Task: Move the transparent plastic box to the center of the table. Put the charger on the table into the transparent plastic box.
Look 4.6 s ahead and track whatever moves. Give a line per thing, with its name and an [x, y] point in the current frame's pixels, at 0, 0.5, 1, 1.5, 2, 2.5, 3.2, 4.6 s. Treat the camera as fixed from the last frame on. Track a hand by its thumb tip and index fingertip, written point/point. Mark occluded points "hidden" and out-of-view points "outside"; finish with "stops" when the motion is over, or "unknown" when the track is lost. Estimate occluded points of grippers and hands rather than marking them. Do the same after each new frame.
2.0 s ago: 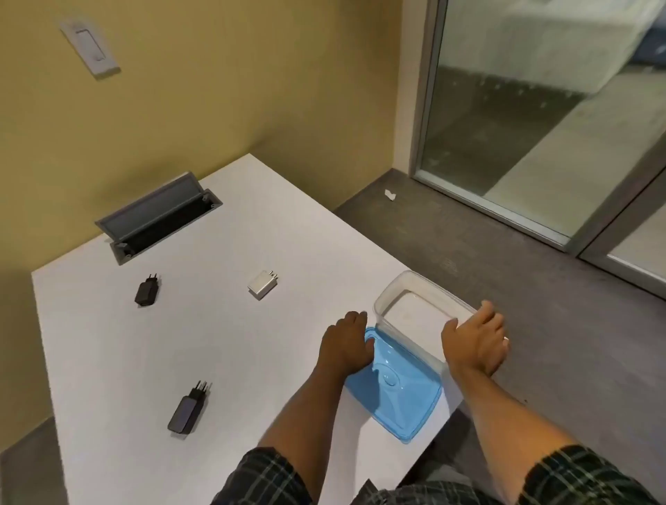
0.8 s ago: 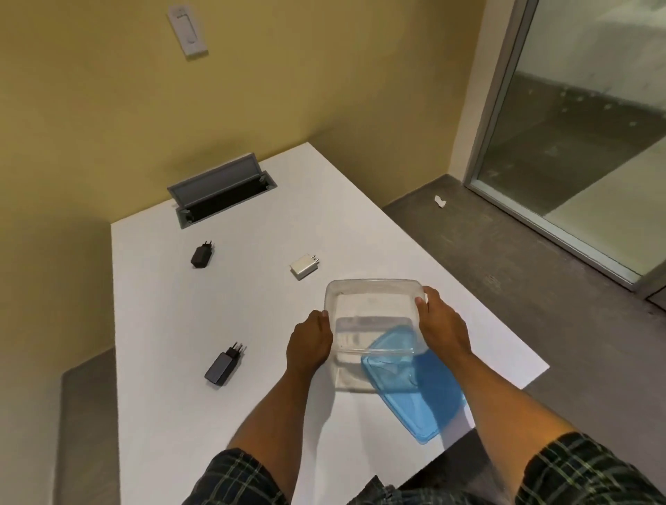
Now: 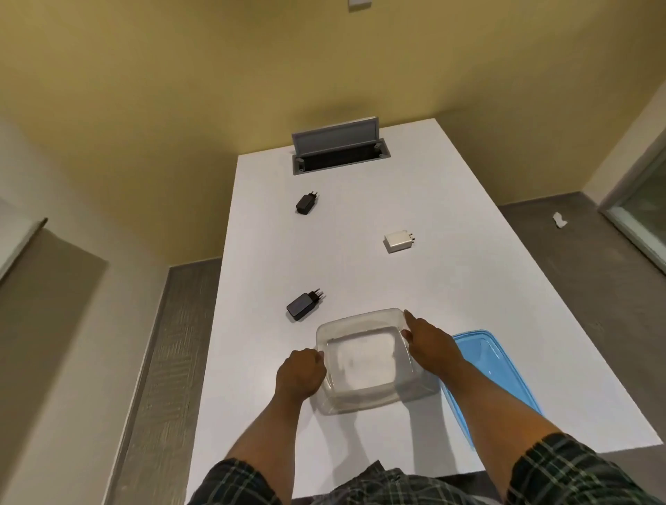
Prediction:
dark gray charger: [304, 304] [304, 304] [304, 304] [309, 300] [315, 291] [318, 292] [316, 298] hidden
white charger: [399, 241] [399, 241] [399, 241] [399, 241] [399, 241] [396, 247] [396, 255] [366, 348]
left hand: [318, 353]/[313, 370] [311, 336]/[302, 353] [306, 313]/[297, 300] [308, 313]/[301, 292] [304, 304]/[310, 287] [306, 304]/[317, 283] [320, 313]/[314, 290] [352, 360]/[349, 328]
right hand: [406, 328]/[408, 309] [396, 317]/[407, 311] [384, 275]/[400, 279] [384, 261]/[397, 256] [379, 240]/[393, 231] [390, 248]/[393, 246] [392, 267]/[402, 239] [361, 347]/[366, 340]

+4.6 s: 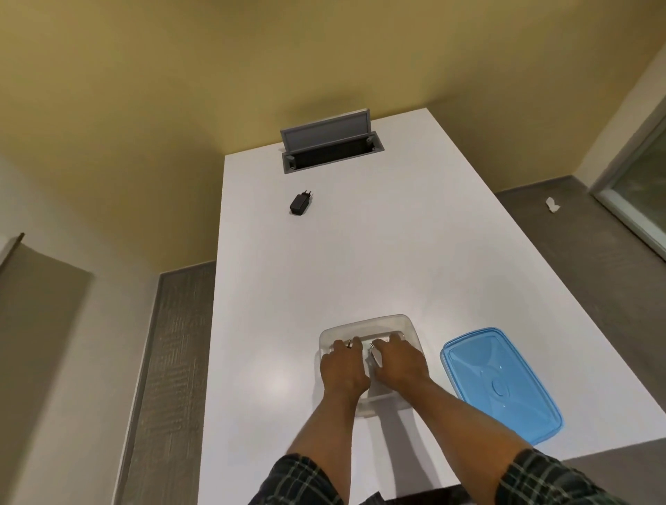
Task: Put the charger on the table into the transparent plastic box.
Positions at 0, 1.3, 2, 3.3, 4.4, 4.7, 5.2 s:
black charger: [301, 203] [301, 203] [301, 203] [289, 197] [326, 267] [340, 299] [384, 342]
left hand: [361, 369]/[356, 335] [323, 299]/[322, 302] [296, 279]/[281, 257] [289, 271]/[276, 257] [317, 271]/[315, 272] [335, 293]/[341, 302] [362, 364]/[365, 353]
right hand: [370, 355]/[374, 346] [348, 311]/[355, 311] [337, 263]/[344, 247] [287, 214]/[293, 204] [339, 278]/[339, 265] [351, 312]/[346, 293] [386, 356]/[391, 345]

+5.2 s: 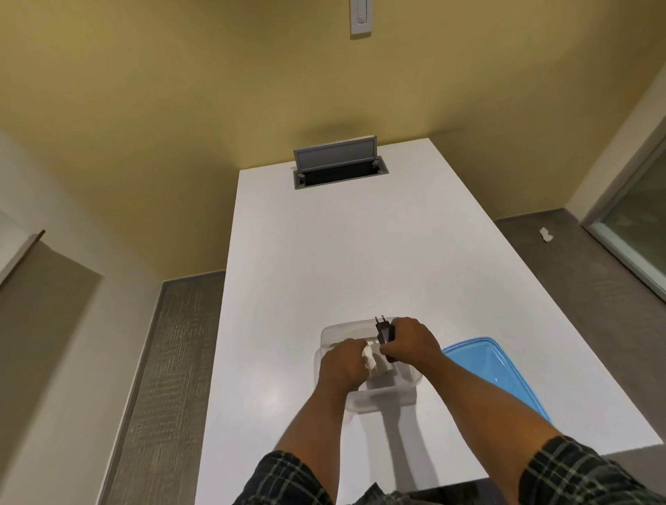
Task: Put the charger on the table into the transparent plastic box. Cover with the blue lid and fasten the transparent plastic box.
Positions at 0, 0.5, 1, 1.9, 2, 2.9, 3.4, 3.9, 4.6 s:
blue plastic lid: [493, 383] [493, 383] [493, 383] [493, 383] [493, 383] [483, 396] [479, 332] [414, 304] [378, 341]
black charger: [386, 336] [388, 345] [390, 334] [408, 357] [408, 357] [408, 357] [408, 357] [408, 357] hidden
left hand: [364, 361]/[367, 352] [364, 381]/[377, 361] [359, 380]/[366, 365] [388, 341]/[380, 348] [401, 329]/[393, 340] [466, 411]/[452, 406] [472, 329]/[465, 344] [391, 292]/[394, 294] [337, 343]/[338, 342]
right hand: [387, 354]/[391, 345] [385, 361]/[389, 352] [388, 356]/[389, 347] [397, 333]/[397, 334] [409, 318]/[411, 320] [523, 390]/[525, 383] [523, 331]/[520, 327] [443, 324]/[440, 313] [413, 323]/[415, 310]

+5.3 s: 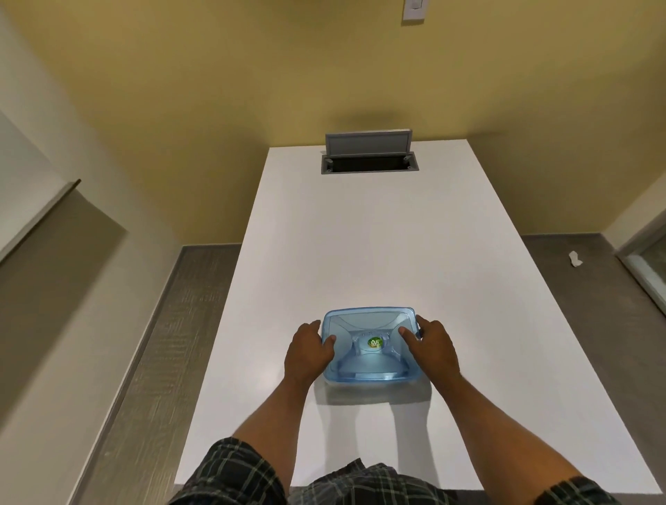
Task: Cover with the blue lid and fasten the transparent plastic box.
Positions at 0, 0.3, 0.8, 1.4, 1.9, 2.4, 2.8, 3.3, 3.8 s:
left hand: [333, 335]/[320, 323] [335, 337]/[326, 321] [336, 335]/[331, 311] [335, 365]/[328, 320] [322, 374]/[321, 335] [322, 360]/[325, 333] [321, 370]/[323, 335] [321, 369]/[324, 334] [317, 373]/[324, 333]
right hand: [404, 328]/[409, 330] [405, 331]/[414, 328] [403, 324]/[413, 306] [394, 356]/[414, 306] [399, 377]/[408, 306] [405, 380]/[410, 305] [406, 375]/[414, 331] [408, 379]/[410, 315] [402, 319]/[413, 328]

